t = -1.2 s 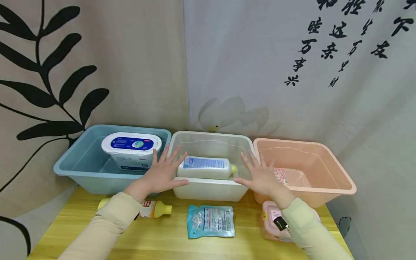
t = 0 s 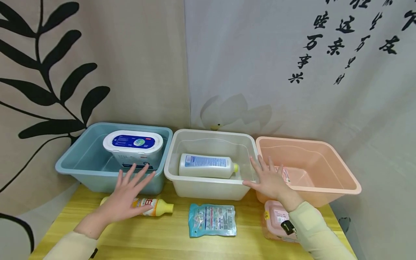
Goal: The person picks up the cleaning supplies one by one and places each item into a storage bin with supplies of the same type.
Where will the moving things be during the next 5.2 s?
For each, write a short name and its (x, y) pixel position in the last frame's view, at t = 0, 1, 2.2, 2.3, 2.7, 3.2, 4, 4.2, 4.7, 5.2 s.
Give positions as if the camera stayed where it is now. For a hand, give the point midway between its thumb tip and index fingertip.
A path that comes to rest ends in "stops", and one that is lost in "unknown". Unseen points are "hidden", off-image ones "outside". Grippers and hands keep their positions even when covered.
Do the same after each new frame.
yellow-orange detergent bottle: (138, 206) (138, 206) (135, 207) (135, 208) (135, 210) (136, 213) (133, 209) (134, 208) (139, 204) (143, 194)
left hand: (151, 189) (124, 206) (125, 209) (120, 210) (118, 211) (118, 217) (113, 211) (113, 210) (117, 205) (118, 195)

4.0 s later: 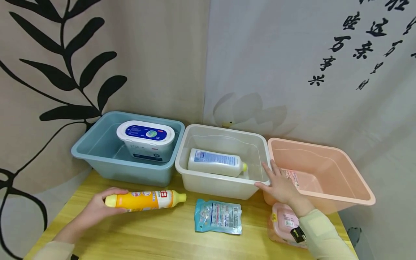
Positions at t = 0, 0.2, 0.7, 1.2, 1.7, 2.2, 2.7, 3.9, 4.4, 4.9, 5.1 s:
yellow-orange detergent bottle: (144, 200) (146, 199) (152, 196) (156, 186) (160, 178) (168, 167) (186, 155) (216, 142) (219, 143) stops
left hand: (124, 200) (124, 198) (128, 194) (130, 184) (132, 175) (139, 165) (159, 150) (199, 131) (207, 134) stops

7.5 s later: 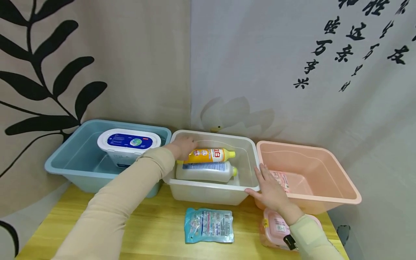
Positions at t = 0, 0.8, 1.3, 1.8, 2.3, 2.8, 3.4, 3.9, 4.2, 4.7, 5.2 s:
left hand: (189, 153) (192, 151) (187, 149) (183, 151) (177, 153) (171, 154) (167, 161) (170, 166) (172, 171) (174, 176) (180, 196)

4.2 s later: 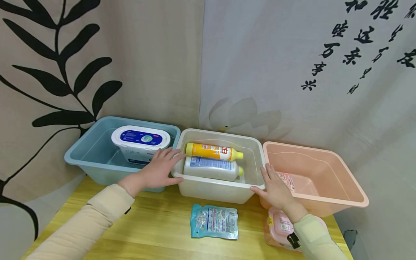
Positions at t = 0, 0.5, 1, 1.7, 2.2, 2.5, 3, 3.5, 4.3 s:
left hand: (181, 166) (183, 171) (188, 190) (188, 200) (184, 190) (180, 181) (177, 181) stops

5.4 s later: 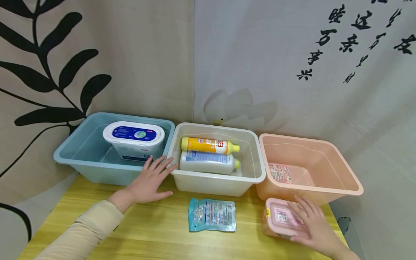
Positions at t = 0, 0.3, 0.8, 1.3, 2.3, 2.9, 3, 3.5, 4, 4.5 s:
left hand: (172, 178) (172, 179) (172, 178) (172, 178) (139, 160) (105, 150) (101, 149) (96, 150) (91, 152) (89, 151)

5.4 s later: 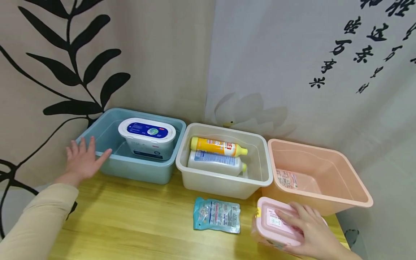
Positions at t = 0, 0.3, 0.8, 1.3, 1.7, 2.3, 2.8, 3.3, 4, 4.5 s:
pink lidded laundry pod box: (287, 225) (278, 219) (255, 199) (246, 183) (236, 173) (221, 160) (208, 151) (195, 143) (173, 134) (157, 129)
right hand: (273, 229) (264, 223) (246, 202) (235, 183) (224, 172) (210, 160) (197, 148) (181, 138) (158, 128) (141, 124)

